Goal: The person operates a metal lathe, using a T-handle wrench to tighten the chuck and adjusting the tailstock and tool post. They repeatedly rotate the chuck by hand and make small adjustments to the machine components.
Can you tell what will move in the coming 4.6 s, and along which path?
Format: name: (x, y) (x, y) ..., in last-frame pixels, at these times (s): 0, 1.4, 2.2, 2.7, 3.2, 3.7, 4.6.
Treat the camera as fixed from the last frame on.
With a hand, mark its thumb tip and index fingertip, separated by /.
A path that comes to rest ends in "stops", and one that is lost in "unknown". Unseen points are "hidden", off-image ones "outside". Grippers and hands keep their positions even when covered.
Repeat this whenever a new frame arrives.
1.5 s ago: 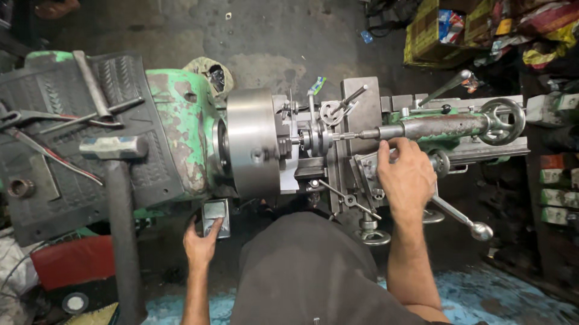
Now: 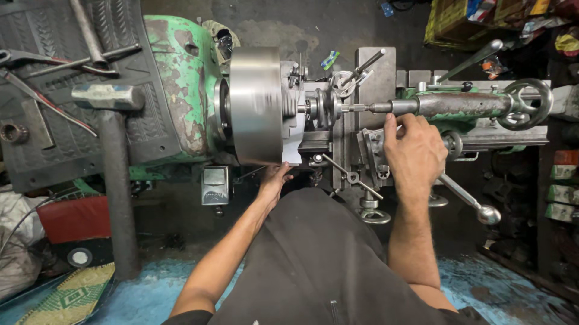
round steel lathe chuck: (258, 106) (258, 106) (258, 106) (258, 106) (258, 106) (258, 106) (281, 105)
T-handle chuck wrench: hidden hidden hidden hidden hidden (296, 200) (330, 197)
steel crankshaft with connecting rod: (325, 108) (325, 108) (325, 108) (325, 108) (325, 108) (325, 108) (342, 112)
left hand: (288, 160)/(291, 158) (291, 165)/(294, 162) (300, 176)/(291, 164) (255, 183)/(254, 169) (261, 185)/(256, 176) (302, 204)/(297, 194) (264, 136)/(257, 132)
right hand: (390, 116)/(401, 128) (395, 122)/(404, 134) (398, 125)/(408, 134) (400, 128)/(410, 137) (402, 149)/(406, 156) (313, 212)/(304, 188) (335, 208)/(329, 203)

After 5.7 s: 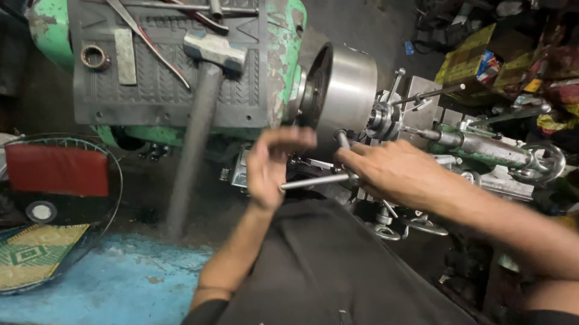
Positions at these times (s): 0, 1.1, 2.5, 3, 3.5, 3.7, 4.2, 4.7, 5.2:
round steel lathe chuck: (344, 97) (344, 97) (344, 97) (344, 97) (344, 97) (344, 97) (333, 105) (330, 104) (335, 103)
T-handle chuck wrench: (347, 168) (370, 225) (392, 243) (578, 236) (522, 226) (516, 225) (510, 226) (525, 214) (530, 205)
left hand: (267, 144)/(300, 136) (323, 226)/(322, 238) (259, 176)/(233, 165) (248, 183)/(223, 162) (266, 181)/(256, 160) (302, 167)/(289, 142) (323, 52)/(318, 33) (323, 52)/(323, 38) (326, 55)/(325, 36)
right hand: (363, 179)/(343, 156) (433, 267)/(390, 249) (414, 265)/(396, 249) (557, 248)/(552, 258) (513, 227)/(517, 240) (504, 223)/(509, 234) (497, 223)/(504, 236) (507, 209)/(514, 219) (512, 201)/(522, 211)

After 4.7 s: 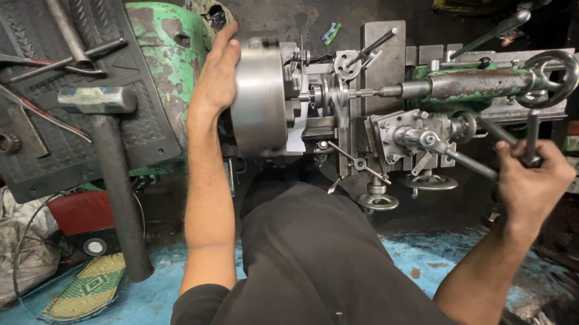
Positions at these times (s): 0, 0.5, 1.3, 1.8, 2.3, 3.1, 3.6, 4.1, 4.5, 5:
round steel lathe chuck: (260, 95) (260, 95) (257, 97) (256, 94) (258, 89) (245, 104) stops
T-handle chuck wrench: (525, 146) (529, 134) (528, 136) (528, 131) (527, 111) outside outside outside outside (243, 24)
steel crankshaft with connecting rod: (331, 94) (330, 94) (329, 94) (330, 93) (329, 88) (312, 104) stops
left hand: (232, 43)/(234, 24) (230, 48)/(230, 24) (258, 159)/(241, 144) (243, 158)/(223, 141) (251, 144)/(243, 138) (229, 137)/(222, 137) outside outside outside outside
right hand: (503, 145)/(513, 156) (508, 134)/(520, 144) (507, 136)/(518, 145) (508, 137)/(518, 146) (511, 105)/(536, 131) outside (236, 79)/(222, 6) outside outside (275, 27)/(269, 20)

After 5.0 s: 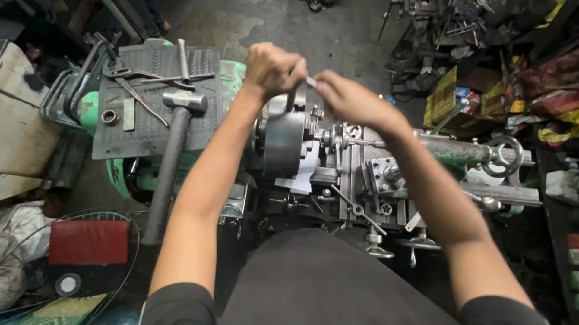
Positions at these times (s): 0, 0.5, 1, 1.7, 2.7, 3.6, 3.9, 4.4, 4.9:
round steel lathe chuck: (284, 140) (284, 140) (286, 124) (290, 130) stops
T-handle chuck wrench: (297, 87) (279, 227) (305, 172) (299, 172) (319, 215) (303, 217) (501, 198) (522, 189) (507, 197)
left hand: (303, 62)/(291, 72) (272, 234)/(271, 228) (268, 155)/(248, 131) (256, 183)/(257, 169) (252, 216)/(249, 222) (230, 195)/(254, 198) (253, 216)/(235, 205) (244, 223)/(222, 203) (272, 205)/(261, 187)
right hand: (316, 89)/(312, 88) (278, 247)/(267, 212) (312, 193)/(302, 179) (313, 185)/(304, 173) (368, 251)/(345, 247) (321, 229)/(307, 220) (469, 198)/(470, 199) (513, 209)/(508, 201) (498, 209)/(498, 212)

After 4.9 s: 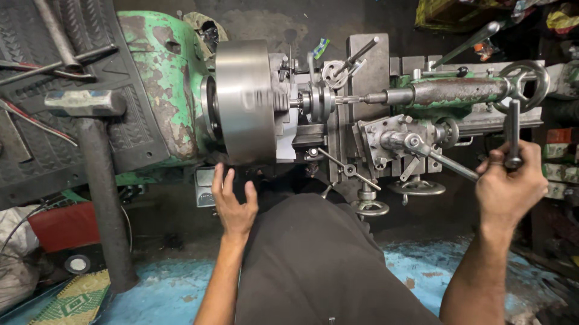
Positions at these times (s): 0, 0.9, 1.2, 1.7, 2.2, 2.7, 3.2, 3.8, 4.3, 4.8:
T-handle chuck wrench: (513, 143) (506, 145) (503, 147) (503, 148) (528, 152) (337, 204) (344, 205) (345, 200) (343, 203) (333, 136)
steel crankshaft with connecting rod: (318, 102) (317, 102) (318, 104) (319, 104) (319, 102) (318, 98) (319, 101) (317, 99) (315, 95) (321, 90)
left hand: (247, 182)/(230, 167) (227, 76)/(207, 51) (242, 170)/(230, 156) (241, 179)/(243, 175) (241, 161)/(228, 142) (252, 150)/(249, 135) (238, 146)/(222, 131) (238, 75)/(209, 46) (223, 20)/(208, 18) (220, 38)/(217, 25)
right hand: (499, 156)/(499, 160) (493, 156)/(496, 156) (492, 155)/(496, 156) (493, 157)/(496, 153) (506, 168)/(508, 171) (340, 215)/(340, 212) (359, 219)/(349, 211) (361, 212)/(352, 204) (356, 214)/(350, 207) (348, 149)/(340, 146)

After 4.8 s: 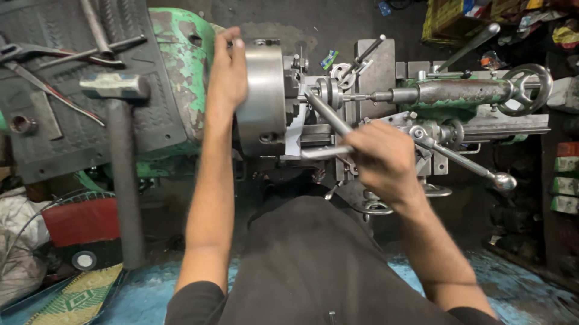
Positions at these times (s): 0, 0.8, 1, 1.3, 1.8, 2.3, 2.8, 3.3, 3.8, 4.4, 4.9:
round steel lathe chuck: (260, 97) (266, 94) (267, 96) (267, 96) (267, 96) (267, 96) (267, 96) (279, 96) (279, 88) (274, 89) (274, 89)
T-handle chuck wrench: (340, 132) (270, 114) (284, 164) (279, 177) (285, 185) (299, 213) (292, 201) (303, 177) (286, 146) (284, 188) (291, 221)
left hand: (237, 43)/(235, 32) (233, 134)/(231, 109) (204, 171)/(202, 140) (202, 171)/(208, 162) (222, 208)/(231, 216) (244, 205)/(238, 218) (267, 202)/(258, 205) (269, 147)/(265, 131) (265, 154)/(259, 145) (203, 212)/(264, 201) (271, 246)/(277, 248)
right hand: (354, 145)/(347, 141) (295, 132)/(283, 116) (300, 176)/(279, 167) (295, 202)/(271, 183) (335, 213)/(300, 195) (349, 243)/(314, 240) (332, 232)/(295, 209) (320, 200)/(306, 186) (291, 167)/(283, 148) (316, 229)/(290, 200) (309, 241)/(297, 232)

